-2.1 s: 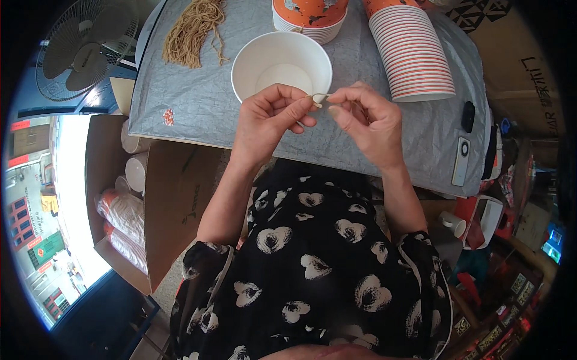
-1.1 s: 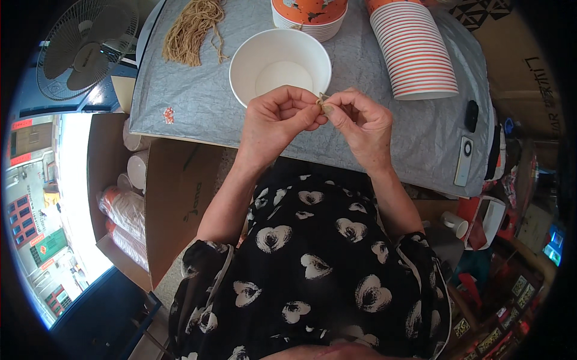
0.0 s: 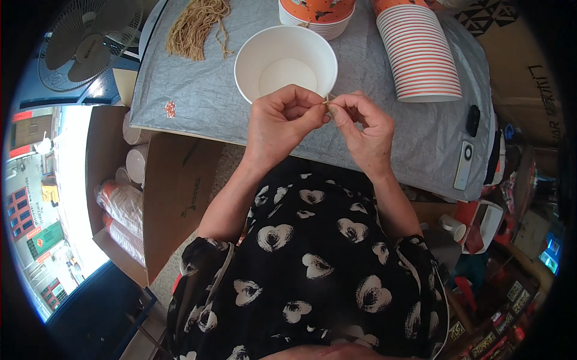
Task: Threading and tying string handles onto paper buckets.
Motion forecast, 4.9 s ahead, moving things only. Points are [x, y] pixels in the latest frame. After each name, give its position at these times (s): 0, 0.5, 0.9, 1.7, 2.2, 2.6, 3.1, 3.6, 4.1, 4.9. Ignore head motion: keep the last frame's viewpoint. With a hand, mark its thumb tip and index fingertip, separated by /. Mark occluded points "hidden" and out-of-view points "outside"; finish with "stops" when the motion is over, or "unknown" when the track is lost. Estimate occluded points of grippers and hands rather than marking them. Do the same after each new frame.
short piece of tan twine: [326, 103] [329, 107] [330, 108] [327, 114] stops
left hand: [322, 107]/[321, 104] [323, 114]/[324, 108] [323, 113]/[324, 110] [322, 114]/[322, 111] [323, 121]/[322, 116] [321, 116]/[321, 111] [324, 120]/[324, 115] [324, 116]/[325, 109] [323, 119]/[324, 115] [320, 117]/[322, 113]
right hand: [334, 109]/[333, 105] [336, 109]/[332, 108] [346, 104]/[337, 106] [334, 117]/[334, 116] [332, 120]/[331, 117] [338, 113]/[334, 115] [337, 114]/[334, 116] [341, 110]/[334, 112] [336, 112]/[330, 114] [335, 116]/[333, 117]

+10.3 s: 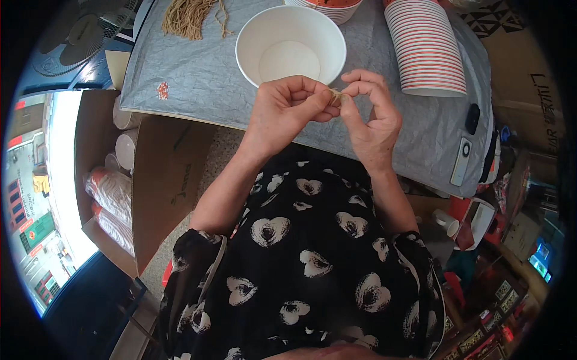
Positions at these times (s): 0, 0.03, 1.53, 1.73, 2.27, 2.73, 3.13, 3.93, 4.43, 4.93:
short piece of tan twine: [335, 95] [335, 95] [337, 94] [338, 97] [340, 99] [346, 91] [342, 90] [346, 86] [340, 76] [321, 75]
right hand: [341, 101]/[346, 96] [342, 100]/[347, 94] [348, 99]/[354, 96] [346, 97]/[350, 93] [347, 99]/[350, 95] [352, 93]/[352, 90] [337, 99]/[336, 92] [370, 88]/[352, 88] [385, 94]/[370, 87] [349, 85]/[348, 64]

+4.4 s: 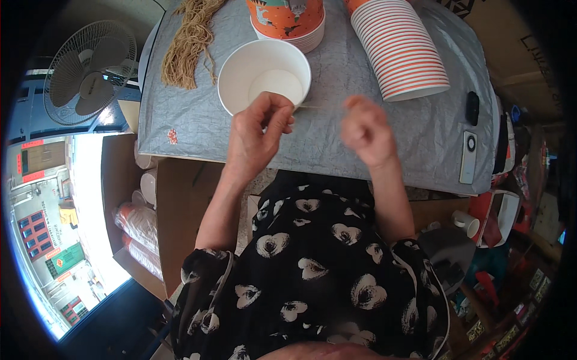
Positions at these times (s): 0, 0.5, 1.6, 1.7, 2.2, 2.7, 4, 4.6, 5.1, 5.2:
short piece of tan twine: [308, 107] [289, 111] [292, 103] [294, 103] [281, 117] [291, 129] [298, 119] [308, 116] [310, 110] [309, 111]
paper bucket with white interior: [264, 79] [264, 79] [216, 114] [211, 110] [216, 112] [222, 106] stops
left hand: [289, 110]/[288, 112] [276, 104]/[280, 106] [272, 103]/[270, 103] [266, 101]/[264, 102] [275, 108]/[275, 108] [278, 122]/[277, 118] [295, 111]/[296, 116] [297, 114]/[296, 120] [299, 115]/[301, 119] [300, 115]/[304, 116]
right hand: [355, 113]/[341, 110] [321, 113]/[316, 93] [315, 106]/[322, 112] [325, 110]/[330, 116] [298, 126]/[298, 112] [305, 129]/[305, 127] [307, 128]/[309, 124] [326, 111]/[317, 125] [323, 117]/[319, 120] [322, 117]/[321, 118]

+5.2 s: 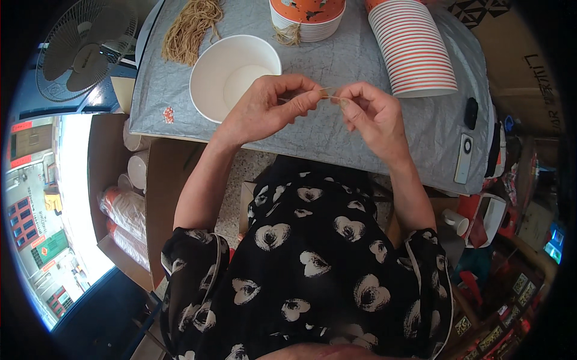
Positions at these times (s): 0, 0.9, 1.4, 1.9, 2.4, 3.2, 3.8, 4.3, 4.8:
short piece of tan twine: [328, 95] [327, 94] [323, 102] [319, 104] [314, 93] [314, 98] [316, 102] stops
left hand: [322, 97]/[321, 100] [313, 104]/[313, 98] [313, 110]/[314, 105] [315, 108]/[312, 101] [304, 97]/[304, 96] [311, 102]/[311, 94] [315, 110]/[313, 102] [315, 110]/[313, 103] [311, 107]/[314, 106]
right hand: [340, 102]/[337, 104] [341, 90]/[341, 91] [333, 90]/[326, 90] [324, 96]/[321, 100] [330, 94]/[326, 89] [322, 105]/[321, 103] [327, 100]/[321, 101] stops

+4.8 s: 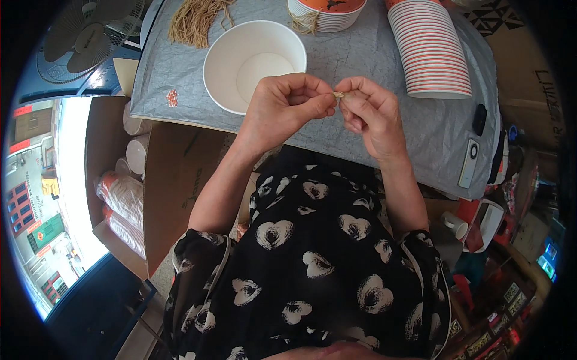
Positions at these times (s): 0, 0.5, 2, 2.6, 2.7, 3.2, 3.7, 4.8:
short piece of tan twine: [338, 95] [334, 96] [332, 103] [334, 103] [334, 102] [333, 98] [334, 99] [349, 101]
left hand: [330, 99]/[332, 97] [329, 96]/[329, 94] [327, 104]/[326, 99] [327, 103]/[326, 99] [327, 102]/[326, 98] [326, 99]/[324, 95] [327, 100]/[329, 94] [341, 115]/[340, 97]
right hand: [348, 94]/[339, 92] [338, 100]/[336, 99] [339, 102]/[335, 101] [340, 102]/[336, 98] [344, 100]/[338, 96] [343, 101]/[338, 95] [341, 97]/[339, 99] [362, 97]/[357, 98]

